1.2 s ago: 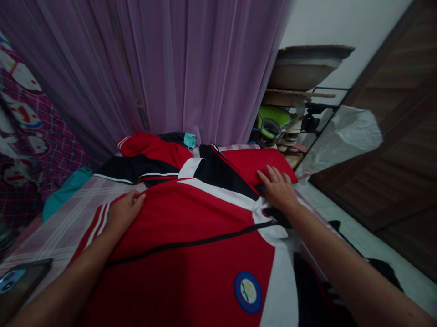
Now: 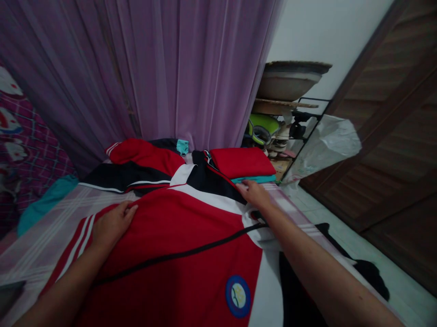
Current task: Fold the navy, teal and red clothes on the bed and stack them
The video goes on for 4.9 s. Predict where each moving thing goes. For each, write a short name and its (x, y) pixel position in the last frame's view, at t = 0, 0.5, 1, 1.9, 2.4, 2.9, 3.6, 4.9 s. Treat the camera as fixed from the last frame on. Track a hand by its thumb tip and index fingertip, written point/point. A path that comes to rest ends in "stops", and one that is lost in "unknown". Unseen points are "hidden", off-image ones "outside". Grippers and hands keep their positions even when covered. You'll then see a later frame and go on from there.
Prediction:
red, white and navy track jacket: (195, 252) (199, 240) (199, 239) (192, 260) (194, 282) (190, 316) (188, 291) (186, 253)
left hand: (135, 206)/(133, 205) (148, 197)/(142, 187) (146, 242)/(148, 223) outside/(71, 296) outside outside outside outside
right hand: (239, 186)/(241, 184) (247, 195)/(249, 189) (236, 207)/(236, 199) (255, 299)/(244, 268) outside outside outside (138, 200)/(142, 199)

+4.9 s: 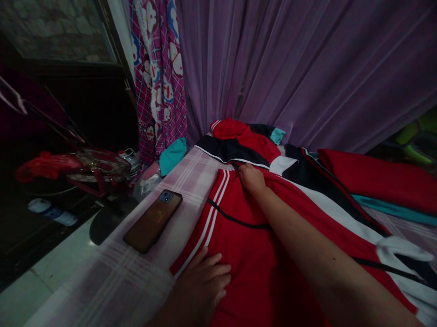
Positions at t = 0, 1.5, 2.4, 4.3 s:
red, white and navy track jacket: (297, 238) (297, 238) (279, 231) (305, 253)
left hand: (219, 290)/(234, 281) (218, 208)/(208, 207) (208, 176)/(204, 170) (183, 227)/(180, 224)

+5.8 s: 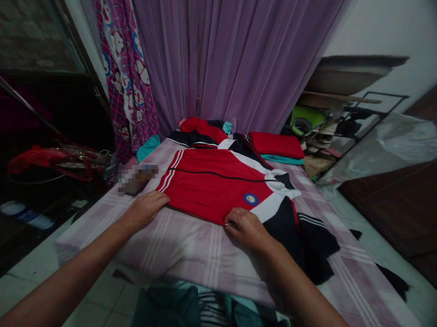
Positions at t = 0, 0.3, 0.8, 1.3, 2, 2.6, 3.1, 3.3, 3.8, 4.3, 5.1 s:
left hand: (162, 205)/(170, 205) (156, 211)/(164, 213) (187, 188)/(185, 180) (187, 192)/(184, 182) (198, 182)/(194, 172) (197, 183)/(194, 173) (197, 182)/(193, 172) (197, 182)/(193, 173) (196, 182)/(193, 174) (196, 182)/(193, 174) (193, 208)/(191, 206)
right hand: (229, 227)/(224, 226) (231, 233)/(223, 233) (226, 200)/(229, 189) (243, 192)/(246, 183) (257, 192)/(257, 184) (270, 194)/(271, 187) (289, 195)/(287, 191) (293, 201)/(296, 205) (303, 220)/(307, 220) (300, 186)/(305, 190) (301, 121)/(300, 122)

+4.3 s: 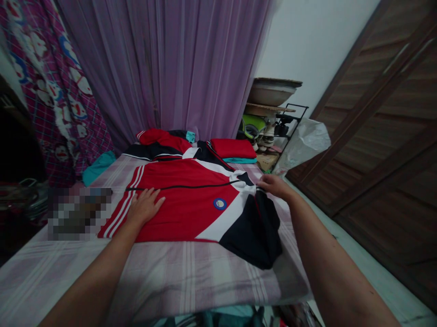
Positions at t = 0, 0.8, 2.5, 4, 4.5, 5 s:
left hand: (162, 199)/(158, 190) (160, 229)/(158, 227) (127, 203)/(124, 199) (157, 215)/(155, 204) (144, 213)/(145, 202) (122, 212)/(115, 214)
right hand: (255, 184)/(259, 186) (246, 130)/(245, 130) (245, 193)/(250, 200) (240, 206)/(236, 198) (236, 208)/(233, 200) (220, 210)/(218, 200)

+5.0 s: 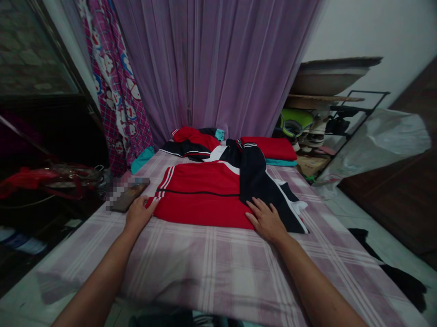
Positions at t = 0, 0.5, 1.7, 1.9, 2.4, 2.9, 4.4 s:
left hand: (156, 199)/(151, 200) (157, 202)/(151, 203) (156, 194)/(149, 192) (154, 194)/(149, 188) (182, 208)/(181, 196) (182, 209)/(180, 196) (186, 192)/(185, 183)
right hand: (246, 213)/(245, 202) (248, 213)/(246, 204) (247, 213)/(247, 202) (247, 213)/(247, 202) (258, 213)/(257, 202) (259, 209)/(257, 198) (231, 156)/(227, 151)

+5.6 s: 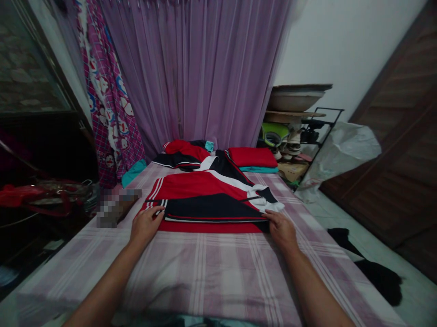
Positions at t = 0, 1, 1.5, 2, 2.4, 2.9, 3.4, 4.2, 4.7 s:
left hand: (162, 213)/(164, 210) (187, 211)/(184, 201) (188, 213)/(185, 202) (187, 213)/(188, 207) (187, 210)/(189, 203) (194, 212)/(192, 204) (195, 215)/(193, 205) (185, 207)/(183, 199) (178, 210)/(175, 204)
right hand: (270, 221)/(259, 217) (238, 213)/(233, 204) (227, 207)/(224, 196) (218, 213)/(218, 204) (221, 213)/(222, 203) (205, 210)/(205, 199) (235, 213)/(231, 205) (271, 214)/(270, 218) (271, 220)/(268, 221)

